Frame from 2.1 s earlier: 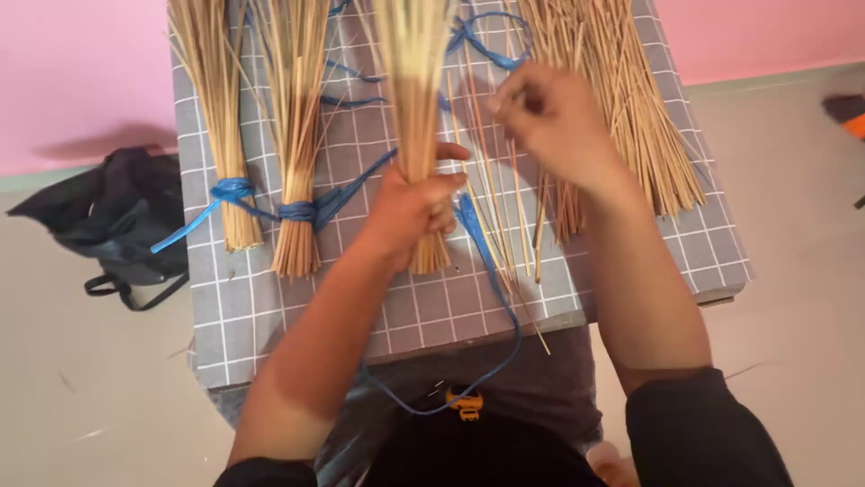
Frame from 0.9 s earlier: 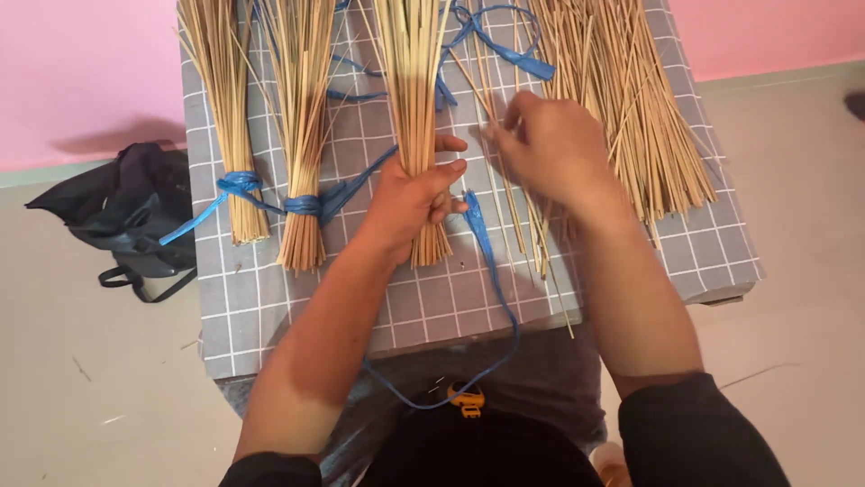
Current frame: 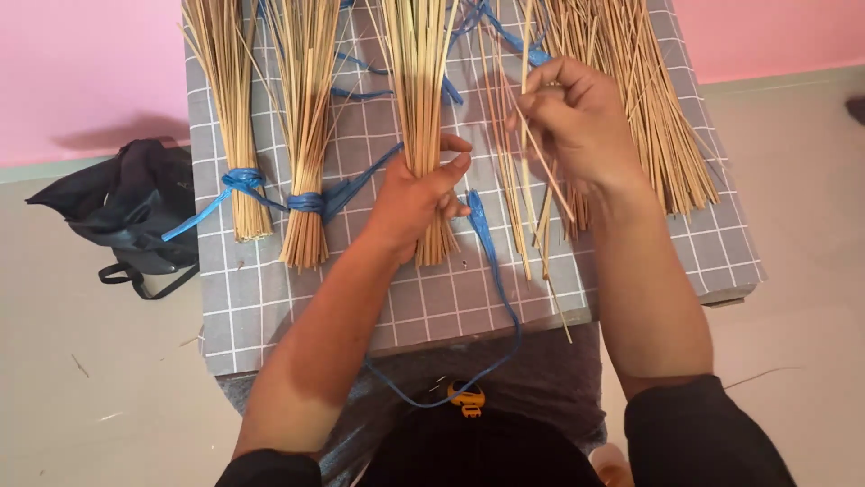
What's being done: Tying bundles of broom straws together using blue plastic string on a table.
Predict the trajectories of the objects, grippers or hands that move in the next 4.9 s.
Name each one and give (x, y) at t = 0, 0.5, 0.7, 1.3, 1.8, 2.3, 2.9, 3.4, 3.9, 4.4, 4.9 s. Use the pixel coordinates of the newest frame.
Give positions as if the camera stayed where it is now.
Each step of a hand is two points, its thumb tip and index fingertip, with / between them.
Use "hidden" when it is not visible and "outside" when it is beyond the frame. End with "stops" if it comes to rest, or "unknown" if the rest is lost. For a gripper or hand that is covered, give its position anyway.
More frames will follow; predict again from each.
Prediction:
untied bundle of broom straws: (423, 115) (428, 116) (436, 116) (429, 118) (445, 119) (440, 120) (384, 108) (389, 109) (431, 117) (452, 123) (473, 126)
single broom straw: (524, 122) (469, 143) (472, 143) (470, 148) (465, 167) hidden hidden hidden hidden hidden hidden
single broom straw: (524, 95) (492, 96) (496, 99) (496, 94) (487, 95) (490, 90) (547, 77) (608, 63) (553, 100) (496, 140) hidden
left hand: (468, 160)/(467, 153) (470, 173)/(473, 161) (478, 178)/(471, 171) (471, 158)/(473, 169) (485, 189)/(480, 179) (480, 192)/(476, 175) (444, 145)/(437, 142) (440, 137)/(438, 144) (470, 165)/(464, 170) (488, 180)/(496, 172) (495, 221)/(502, 198)
right hand: (518, 97)/(524, 96) (471, 142)/(475, 131) (472, 134)/(480, 126) (472, 138)/(469, 126) (481, 150)/(471, 136) (491, 112)/(479, 105) (632, 26)/(621, 14) (640, 30)/(613, 22) (590, 56)/(563, 51) (526, 102)/(495, 96) (527, 105)/(515, 78)

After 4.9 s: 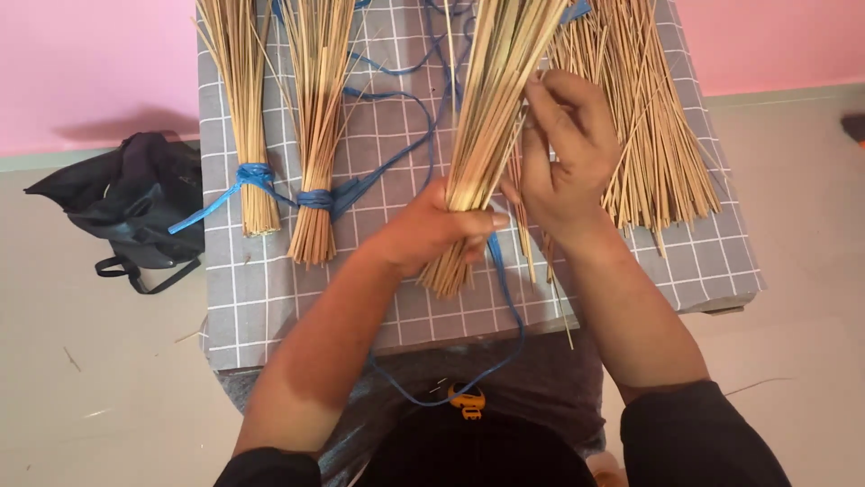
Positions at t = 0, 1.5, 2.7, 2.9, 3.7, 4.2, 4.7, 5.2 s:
untied bundle of broom straws: (487, 129) (534, 131) (416, 116) (414, 116) (422, 117) (422, 116) (425, 113) (419, 103)
single broom straw: hidden hidden (508, 141) (507, 142) (538, 130) (704, 113) (702, 69) outside
left hand: (505, 223)/(513, 201) (528, 236)/(488, 209) (475, 170)/(483, 158) (472, 171)/(477, 160) (464, 147)/(456, 171) (471, 147)/(453, 169) (471, 146)/(456, 168) (461, 143)/(451, 168)
right hand: (541, 110)/(533, 82) (465, 163)/(458, 138) (505, 161)/(489, 122) (503, 152)/(498, 126) (535, 117)/(524, 130) (781, 103)/(710, 106) outside outside/(861, 41)

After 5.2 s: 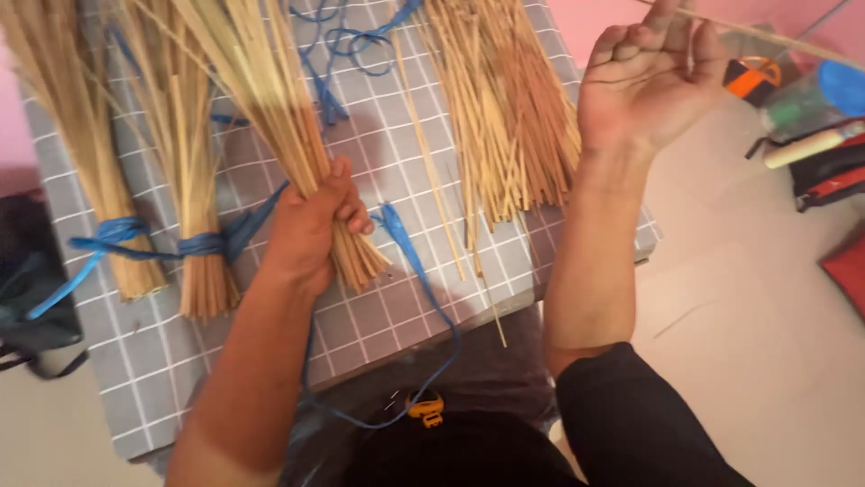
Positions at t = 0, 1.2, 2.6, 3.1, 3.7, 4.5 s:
untied bundle of broom straws: (289, 129) (355, 152) (494, 105) (405, 95) (392, 101) (374, 99)
single broom straw: (743, 30) (406, 119) hidden hidden hidden hidden
left hand: (346, 162)/(342, 189) (419, 229)/(416, 217) (396, 227)/(383, 198) (401, 200)/(367, 175) (388, 195)/(397, 160) (385, 198)/(386, 170)
right hand: (699, 27)/(687, 10) (387, 189)/(453, 41) (326, 186)/(346, 108) (312, 193)/(327, 207) (321, 178)/(327, 148) (317, 169)/(319, 177)

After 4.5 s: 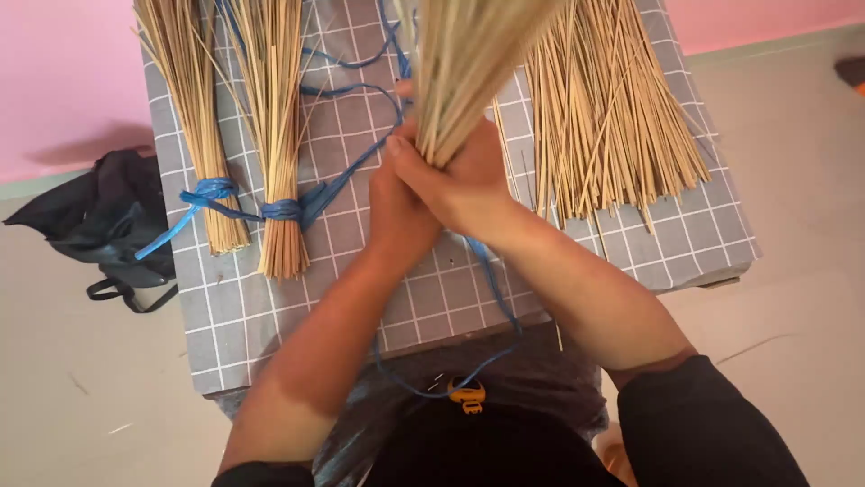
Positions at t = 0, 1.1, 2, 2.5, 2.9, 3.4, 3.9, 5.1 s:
untied bundle of broom straws: (459, 74) (397, 71) (403, 78) (409, 82) (410, 84) (408, 81) (406, 76) (487, 76)
single broom straw: hidden (495, 120) (495, 120) (495, 120) (504, 111) (647, 92) (535, 52) (610, 45)
left hand: (455, 178)/(460, 149) (444, 155)/(443, 140) (446, 153)/(439, 145) (451, 157)/(443, 149) (451, 158)/(442, 151) (452, 157)/(438, 156) (457, 147)/(426, 170) (485, 186)/(467, 180)
right hand: (397, 142)/(397, 151) (531, 259)/(532, 234) (536, 99)/(515, 118) (504, 128)/(490, 59) (484, 102)/(492, 111) (654, 85)/(638, 93) (529, 55)/outside outside/(664, 7)

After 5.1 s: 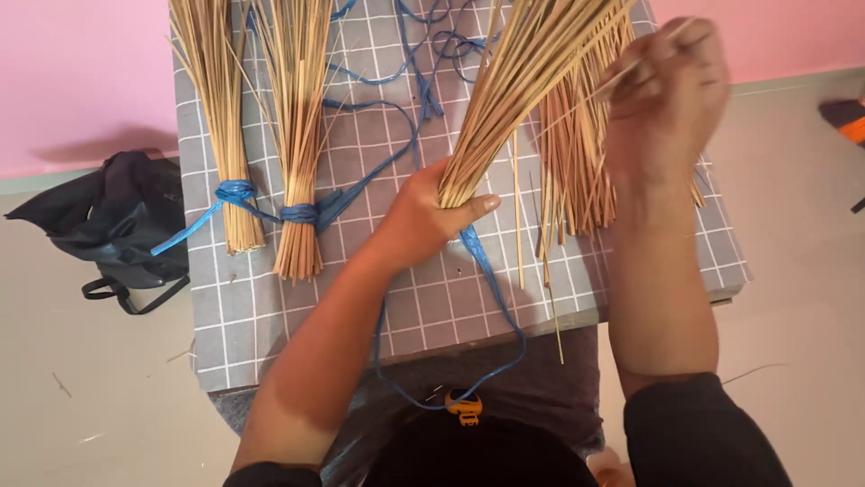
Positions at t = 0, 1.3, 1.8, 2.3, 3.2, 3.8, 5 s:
untied bundle of broom straws: (500, 101) (472, 103) (489, 98) (599, 99) (422, 100) (420, 101) (408, 107)
single broom straw: (615, 81) (506, 120) (524, 114) hidden hidden hidden hidden
single broom straw: (516, 176) (516, 176) (516, 176) (505, 174) (492, 171) (483, 173) (483, 164)
left hand: (494, 202)/(477, 196) (491, 203)/(462, 199) (498, 201)/(485, 183) (502, 205)/(491, 176) (464, 174)/(464, 162) (465, 174)/(462, 161) (459, 168)/(452, 160)
right hand: (643, 43)/(662, 51) (508, 116)/(511, 99) (507, 127)/(523, 114) (421, 211)/(434, 152) (500, 173)/(492, 169) (488, 176)/(478, 168) (493, 166)/(488, 149)

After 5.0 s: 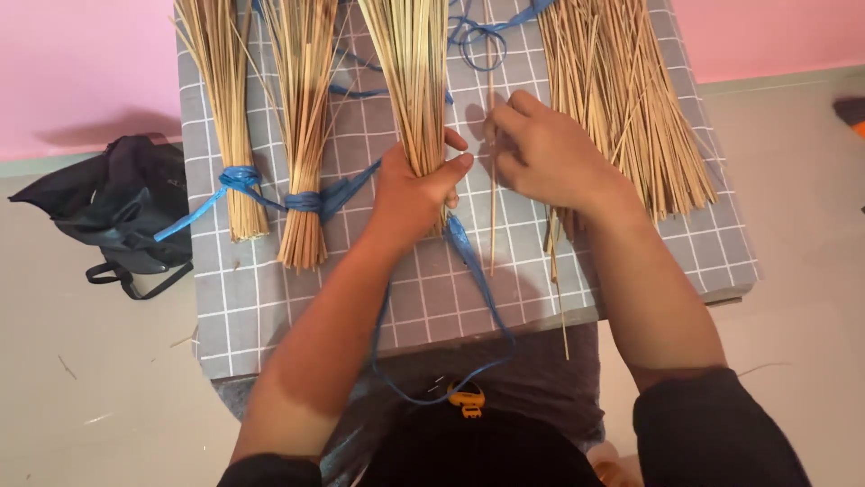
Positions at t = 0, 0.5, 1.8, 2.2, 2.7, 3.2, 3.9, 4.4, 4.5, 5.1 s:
untied bundle of broom straws: (418, 95) (422, 96) (430, 89) (425, 88) (434, 94) (494, 93) (486, 85) (500, 76) (474, 77) (467, 85)
single broom straw: (492, 156) (506, 112) (584, 176) (655, 117) (527, 96) (532, 109) hidden hidden hidden hidden
left hand: (468, 158)/(461, 150) (469, 161)/(467, 149) (474, 153)/(452, 178) (471, 153)/(449, 182) (487, 162)/(478, 180) (502, 186)/(490, 169) (470, 178)/(460, 145) (459, 172)/(452, 154) (461, 169)/(458, 149) (462, 164)/(462, 146)
right hand: (503, 158)/(498, 140) (514, 160)/(507, 107) (620, 127)/(590, 177) (732, 134)/(715, 148) (511, 119)/(520, 91) (519, 122)/(530, 104) (439, 187)/(447, 141) (432, 183)/(431, 152) (434, 179)/(438, 130) (444, 176)/(439, 144)

